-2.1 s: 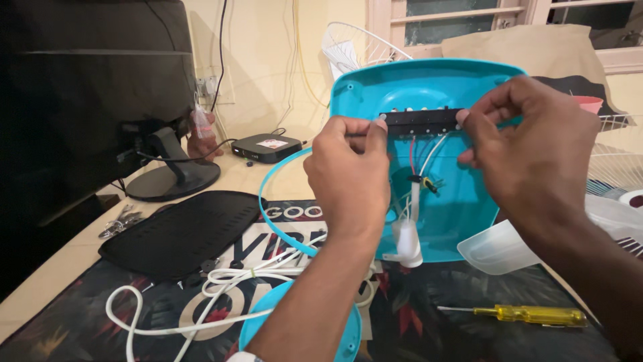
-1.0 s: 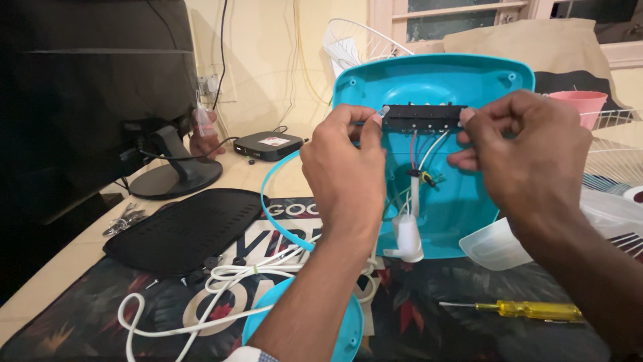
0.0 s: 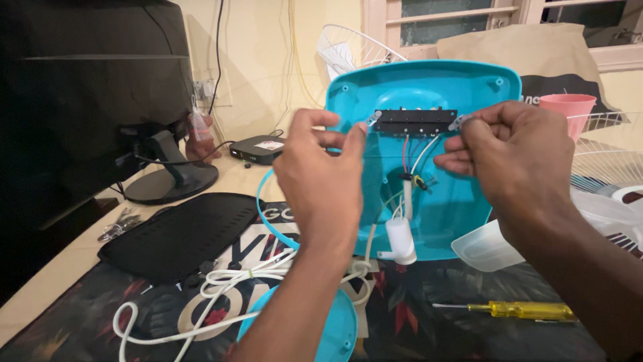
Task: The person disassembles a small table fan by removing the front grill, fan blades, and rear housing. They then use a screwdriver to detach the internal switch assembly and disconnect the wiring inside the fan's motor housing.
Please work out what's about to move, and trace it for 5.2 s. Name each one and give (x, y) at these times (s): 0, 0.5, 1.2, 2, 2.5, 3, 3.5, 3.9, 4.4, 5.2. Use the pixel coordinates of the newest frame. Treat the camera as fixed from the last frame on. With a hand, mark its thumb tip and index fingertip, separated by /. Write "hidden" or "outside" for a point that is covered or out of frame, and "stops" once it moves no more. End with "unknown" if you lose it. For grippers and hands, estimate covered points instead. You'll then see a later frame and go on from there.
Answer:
teal plastic fan base: (418, 161) (423, 159) (422, 156) (420, 159) (414, 156) (416, 157) (413, 165) (409, 161) (407, 158) (463, 160)
black switch assembly: (416, 122) (421, 121) (420, 119) (419, 120) (413, 117) (409, 118) (407, 128) (405, 122) (402, 119) (467, 117)
left hand: (360, 128)/(333, 123) (399, 129)/(351, 91) (402, 125)/(384, 108) (401, 126)/(385, 118) (394, 125)/(377, 112) (388, 129)/(368, 116) (384, 141)/(375, 134) (382, 135)/(368, 124) (381, 130)/(366, 121) (226, 261)/(225, 250)
right hand: (468, 120)/(461, 126) (473, 121)/(468, 126) (472, 119)/(466, 127) (489, 134)/(484, 137) (547, 204)/(541, 203) (388, 251)/(384, 249) (319, 259)/(316, 250) (441, 98)/(452, 87) (406, 129)/(462, 57) (439, 130)/(457, 102)

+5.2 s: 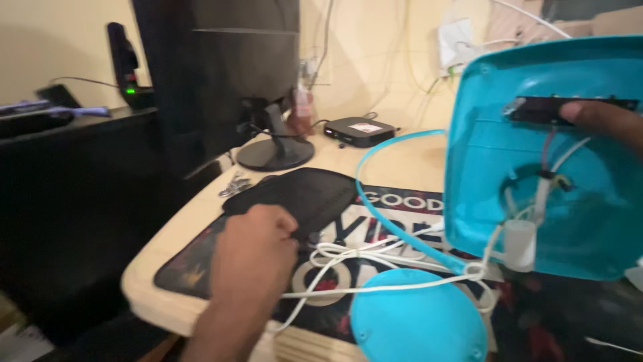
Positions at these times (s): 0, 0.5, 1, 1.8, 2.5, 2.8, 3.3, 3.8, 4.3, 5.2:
teal plastic fan base: (558, 161) (504, 165) (494, 163) (483, 169) (495, 172) (494, 173) (497, 170) stops
black switch assembly: (571, 111) (505, 119) (497, 118) (487, 118) (497, 121) (498, 120) (499, 119) stops
small metal screw: hidden hidden hidden hidden hidden (270, 187) (410, 123) (429, 112) (448, 114) (455, 111)
left hand: (290, 245)/(289, 234) (246, 266)/(246, 269) (244, 259)/(247, 259) (240, 255)/(251, 250) (262, 237)/(259, 222) (261, 194)/(272, 192) (406, 117)/(412, 114) (427, 110)/(423, 99) (440, 115)/(416, 96) (450, 109)/(438, 117)
right hand: (533, 124)/(556, 92) (497, 126)/(528, 81) (505, 127)/(594, 59) (487, 120)/(578, 52) (498, 123)/(587, 47) (500, 122)/(590, 48) (501, 119)/(594, 47) (501, 119)/(594, 48) (502, 119)/(598, 46) (505, 122)/(600, 44)

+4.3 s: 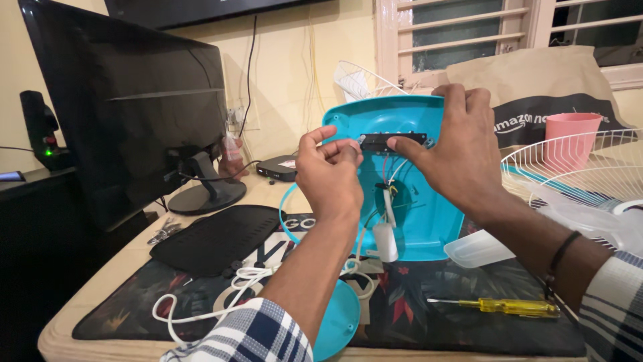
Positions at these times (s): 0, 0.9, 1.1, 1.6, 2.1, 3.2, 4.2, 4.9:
left hand: (352, 144)/(335, 131) (356, 139)/(349, 146) (357, 140)/(352, 144) (356, 142)/(357, 138) (355, 146)/(345, 116) (362, 143)/(355, 146) (358, 146)/(363, 150) (361, 147)/(354, 143)
right hand: (393, 144)/(442, 93) (395, 146)/(441, 92) (394, 146)/(442, 93) (396, 147)/(441, 94) (395, 146)/(442, 93) (397, 146)/(442, 96) (399, 152)/(417, 119) (400, 147)/(400, 135)

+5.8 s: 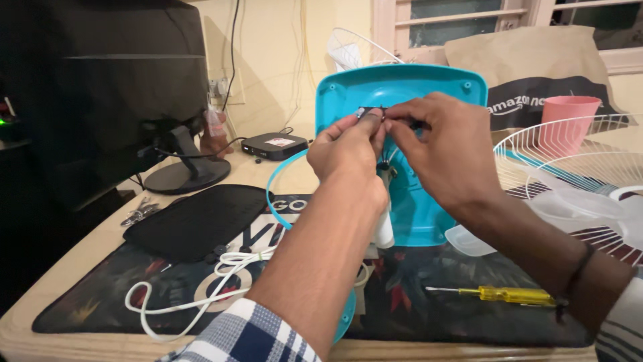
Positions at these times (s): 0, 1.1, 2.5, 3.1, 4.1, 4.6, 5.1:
teal plastic fan base: (396, 156) (398, 156) (404, 157) (406, 156) (407, 156) stops
black switch assembly: (392, 118) (395, 118) (404, 118) (404, 117) (407, 118) stops
small metal screw: (384, 115) (413, 125) (463, 122) (446, 120) (446, 114) hidden hidden
left hand: (378, 114)/(360, 117) (382, 117)/(363, 120) (390, 122)/(372, 113) (388, 118)/(367, 113) (395, 119)/(371, 116) (399, 119)/(373, 114) (400, 120)/(372, 116)
right hand: (389, 124)/(387, 105) (414, 128)/(422, 123) (468, 122)/(473, 124) (450, 123)/(456, 128) (447, 115)/(458, 122) (452, 109)/(459, 131) (454, 111)/(459, 117)

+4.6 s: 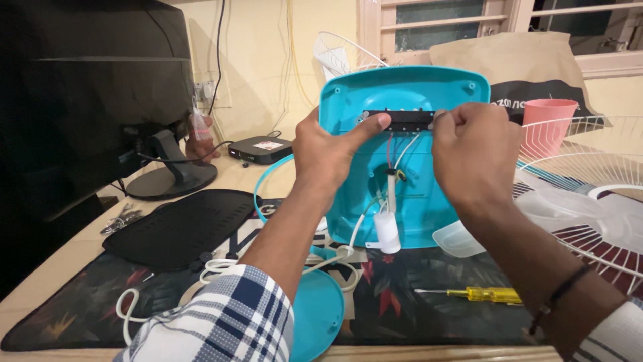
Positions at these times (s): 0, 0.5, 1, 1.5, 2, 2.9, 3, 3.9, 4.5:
yellow-handled screwdriver: (488, 295) (488, 295) (488, 295) (488, 295) (488, 295) (488, 295) (488, 295) (488, 295) (500, 281)
right hand: (441, 111)/(448, 133) (443, 113)/(448, 118) (441, 128)/(452, 127) (439, 118)/(458, 127) (436, 117)/(451, 136) (440, 112)/(450, 127) (439, 109)/(451, 129) (522, 268)/(532, 266) (506, 294)/(508, 286)

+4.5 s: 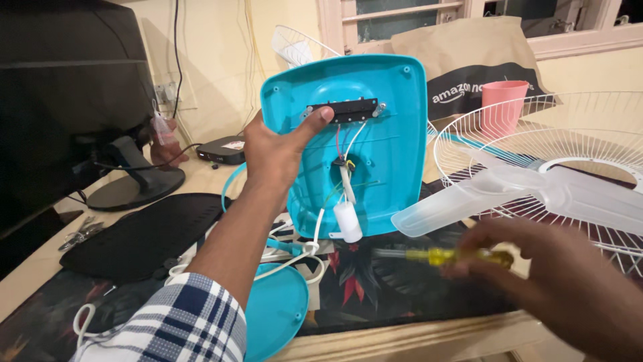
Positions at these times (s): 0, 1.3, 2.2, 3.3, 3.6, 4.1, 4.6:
yellow-handled screwdriver: (450, 257) (441, 121) (433, 119) (429, 126) (422, 128) (423, 139) (419, 118)
right hand: (459, 269)/(462, 260) (440, 125)/(441, 115) (416, 120)/(434, 113) (418, 129)/(433, 132) (415, 128)/(424, 141) (418, 122)/(424, 136) (408, 117)/(424, 112)

